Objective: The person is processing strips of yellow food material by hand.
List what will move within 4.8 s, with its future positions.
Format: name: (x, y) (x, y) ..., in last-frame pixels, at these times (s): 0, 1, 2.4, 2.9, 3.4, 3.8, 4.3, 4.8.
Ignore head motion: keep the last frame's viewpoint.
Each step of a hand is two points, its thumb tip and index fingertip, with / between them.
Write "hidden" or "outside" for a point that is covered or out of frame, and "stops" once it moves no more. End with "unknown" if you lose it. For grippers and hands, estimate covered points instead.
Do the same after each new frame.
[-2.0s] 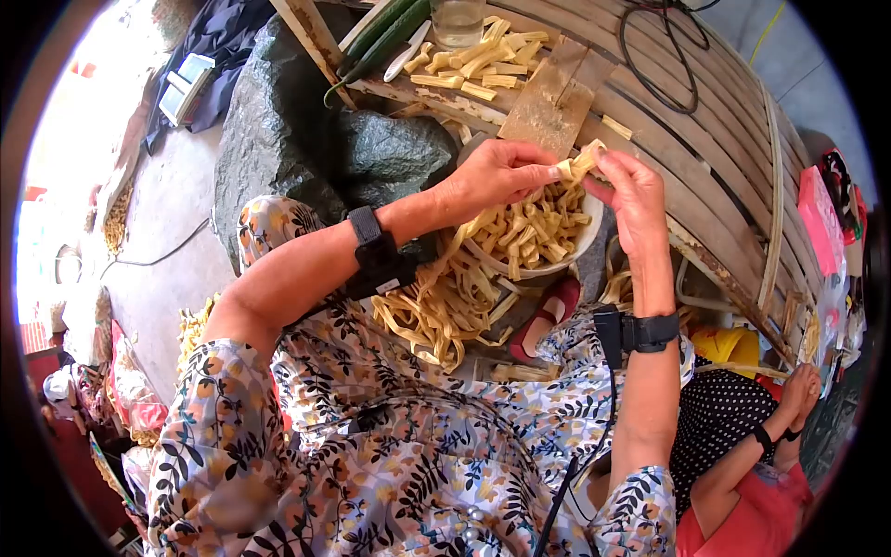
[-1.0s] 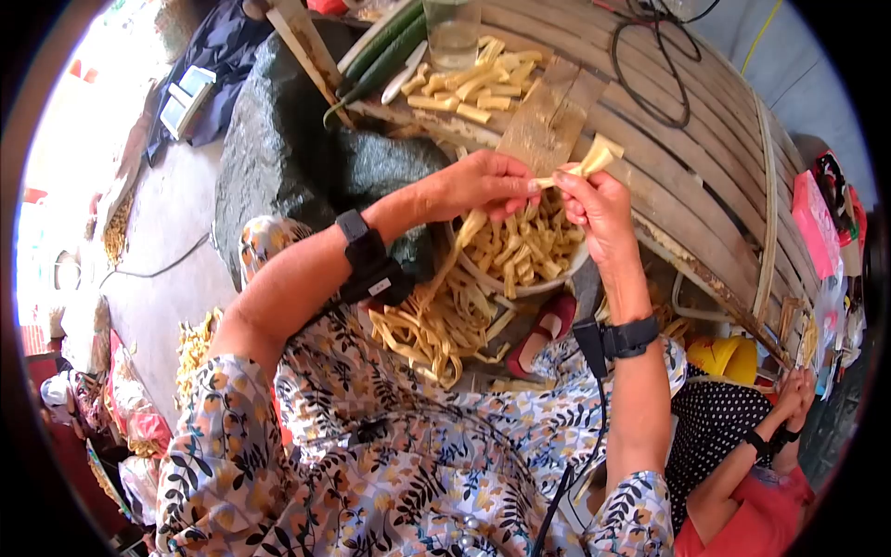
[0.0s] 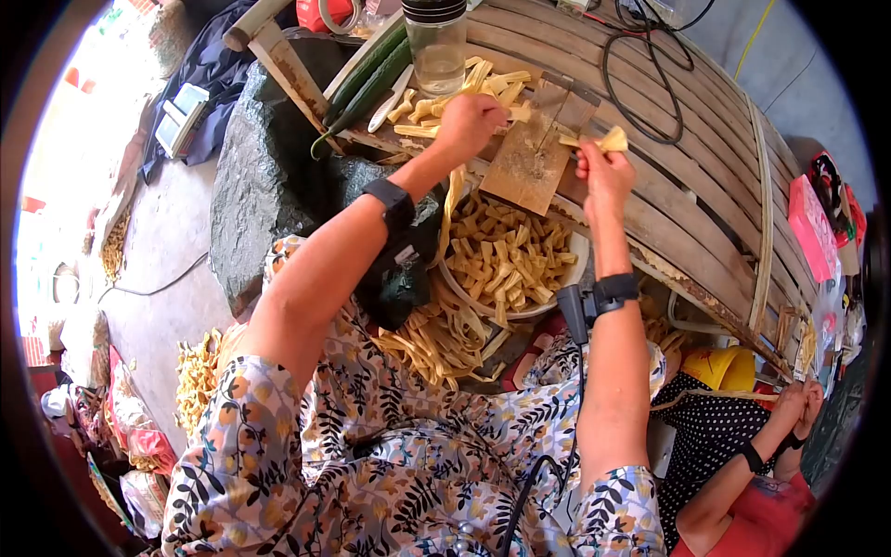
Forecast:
long yellow tofu skin strip: (457, 178) (524, 205) (521, 201) (527, 196) (545, 208) (535, 213) stops
left hand: (508, 115)/(508, 120) (509, 190)/(512, 204) (519, 188)/(524, 204) (526, 206)/(527, 207) (520, 205)/(527, 221) (519, 212)/(526, 229) (508, 209)/(509, 231) (527, 217)/(522, 236)
right hand: (580, 136)/(581, 137) (557, 235)/(515, 233) (624, 192)/(621, 184) (542, 213)/(545, 201) (596, 198)/(592, 199) (539, 213)/(537, 202) (570, 196)/(552, 207) (581, 188)/(569, 192)

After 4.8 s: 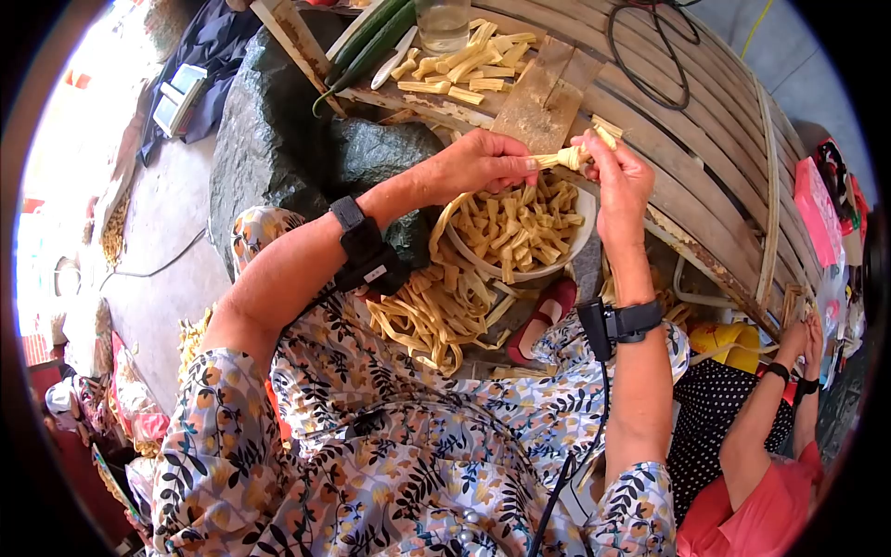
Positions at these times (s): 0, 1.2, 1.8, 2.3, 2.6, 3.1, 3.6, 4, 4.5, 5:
long yellow tofu skin strip: (543, 162) (541, 89) (543, 65) (445, 164) (452, 188) (549, 153) (563, 196) (556, 225) (572, 221) (565, 198)
left hand: (536, 165)/(529, 186) (528, 86)/(526, 104) (530, 66)/(528, 75) (513, 94)/(510, 98) (515, 110)/(511, 109) (537, 162)/(537, 156) (531, 198)/(543, 186) (530, 231)/(538, 232) (543, 233)/(545, 240) (531, 180)/(522, 204)
right hand: (592, 137)/(578, 142) (587, 95)/(579, 90) (585, 78)/(582, 81) (566, 144)/(568, 150) (565, 159)/(568, 158) (566, 180)/(574, 165) (574, 182)/(578, 180) (619, 185)/(618, 186) (616, 200)/(616, 202) (550, 222)/(520, 197)

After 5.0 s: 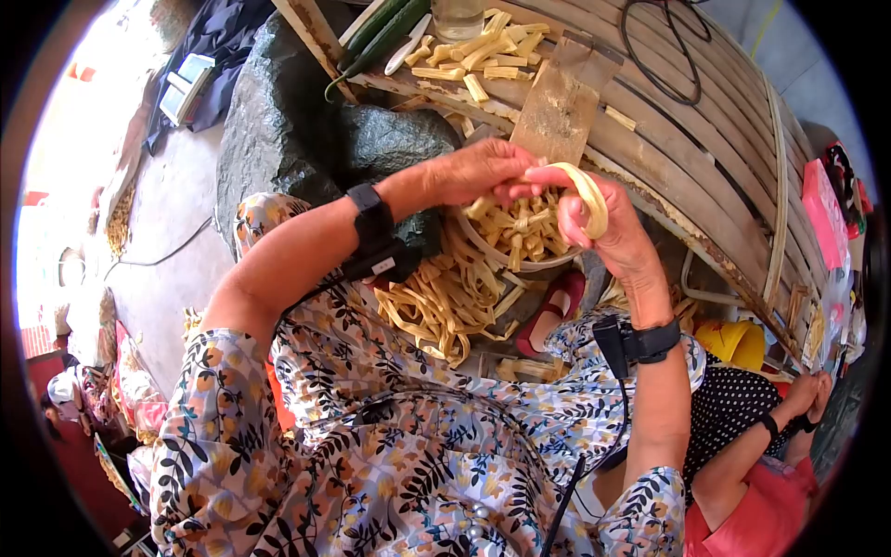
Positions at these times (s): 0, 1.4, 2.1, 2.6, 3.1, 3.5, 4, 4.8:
long yellow tofu skin strip: (582, 184) (581, 156) (566, 157) (563, 106) (560, 75) (557, 65) (498, 116) (570, 161)
left hand: (547, 166)/(537, 190) (563, 152)/(564, 179) (543, 151)/(538, 177) (541, 99)/(534, 121) (544, 69)/(539, 85) (544, 61)/(539, 76) (534, 92)/(547, 112) (539, 151)/(540, 153)
right hand: (568, 206)/(537, 181) (620, 147)/(615, 142) (595, 153)/(588, 149) (617, 114)/(610, 110) (615, 89)/(613, 88) (609, 78)/(609, 79) (575, 166)/(576, 154) (609, 144)/(594, 150)

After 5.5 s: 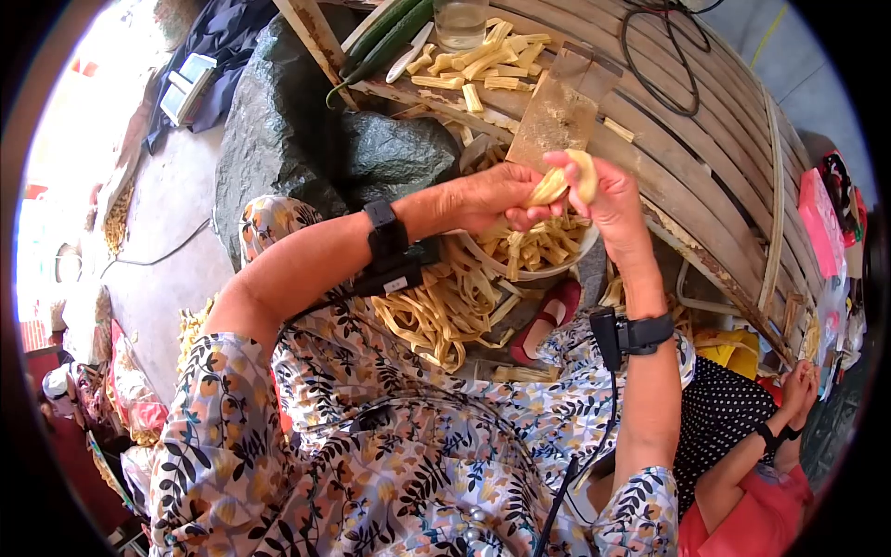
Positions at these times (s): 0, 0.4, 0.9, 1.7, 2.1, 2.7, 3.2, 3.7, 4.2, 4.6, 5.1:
long yellow tofu skin strip: (557, 181) (568, 169) (562, 171) (566, 177) (565, 175) (525, 109) (502, 130) (538, 155) (531, 163) (539, 151) (548, 172)
left hand: (552, 186)/(559, 215) (556, 162)/(565, 178) (564, 176)/(540, 172) (553, 173)/(552, 202) (550, 168)/(544, 193) (535, 108)/(555, 107) (524, 110)/(532, 109) (517, 178)/(523, 178) (520, 159)/(540, 139) (523, 157)/(531, 147) (527, 181)/(533, 163)
right hand: (571, 167)/(548, 158) (561, 168)/(569, 151) (553, 181)/(558, 178) (584, 171)/(575, 162) (585, 173)/(578, 164) (548, 171)/(543, 151) (555, 161)/(553, 143) (545, 153)/(542, 166) (545, 157)/(535, 164) (545, 162)/(540, 153) (557, 152)/(533, 160)

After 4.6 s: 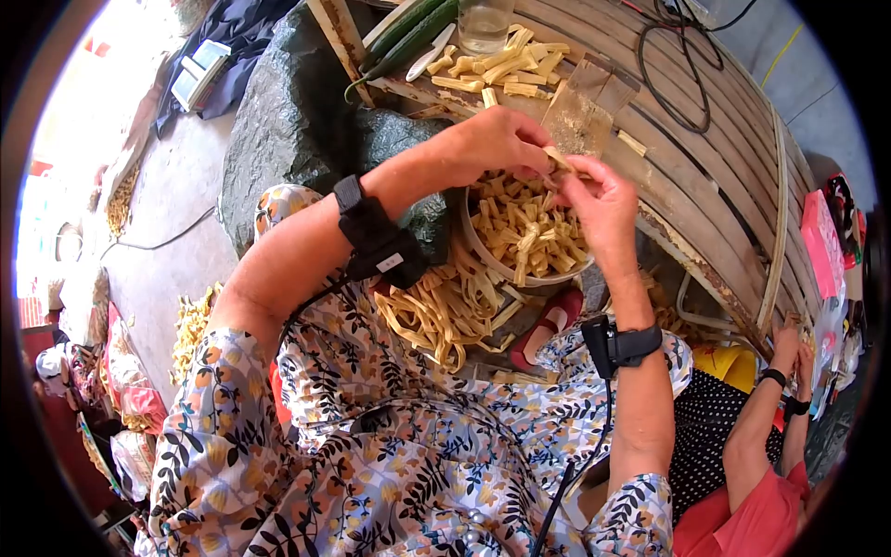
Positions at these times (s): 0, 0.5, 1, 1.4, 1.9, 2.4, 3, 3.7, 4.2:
long yellow tofu skin strip: (557, 160) (565, 181) (543, 129) (540, 137) (545, 128) (571, 107) (577, 80) (533, 195) hidden
left hand: (540, 165)/(548, 156) (544, 189)/(550, 172) (528, 93)/(491, 116) (555, 136)/(561, 159) (559, 143)/(556, 147) (571, 103)/(569, 111) (582, 84)/(581, 92) (538, 209)/(534, 222) (513, 200)/(512, 202)
right hand: (563, 172)/(557, 161) (575, 162)/(550, 168) (583, 176)/(569, 187) (576, 179)/(567, 181) (584, 174)/(572, 183) (619, 137)/(608, 136) (619, 105)/(617, 104) (598, 222)/(583, 210) (528, 313)/(528, 312)

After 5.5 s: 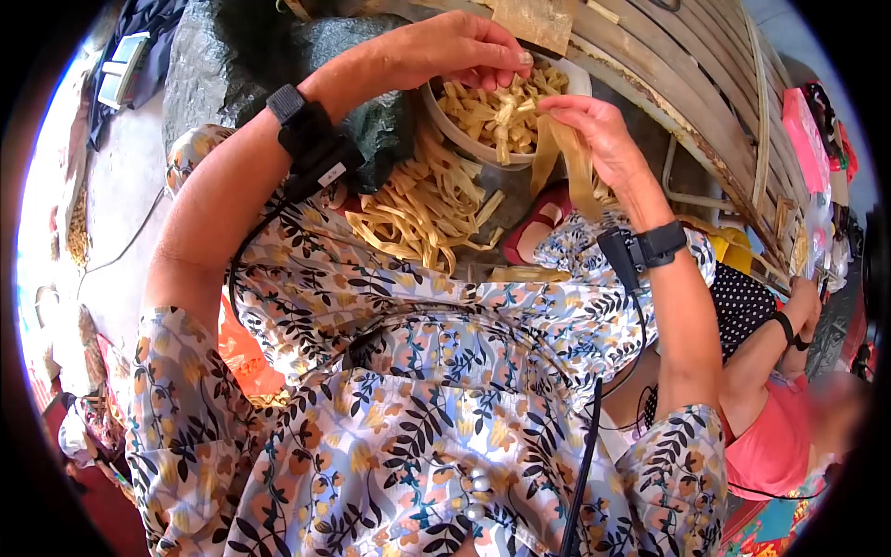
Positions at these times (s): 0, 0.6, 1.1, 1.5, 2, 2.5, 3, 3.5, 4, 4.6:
long yellow tofu skin strip: hidden hidden hidden hidden (417, 137) outside (526, 95) (472, 58) (518, 15) (542, 34)
left hand: (519, 55)/(518, 70) (490, 49)/(486, 63) (476, 44)/(471, 62) (496, 66)/(487, 83) (502, 55)/(492, 77) outside/(529, 20) (499, 109)/(529, 54) (400, 55)/(402, 47) (490, 13)/(493, 27) (520, 31)/(516, 29)
right hand: (551, 116)/(538, 111) (536, 197)/(547, 192) (445, 181)/(459, 175) (409, 220)/(421, 213) (436, 139)/(436, 158) (725, 48)/(687, 70) (557, 112)/(555, 127) (639, 113)/(627, 120) (580, 60)/(561, 59) (584, 70)/(572, 64)

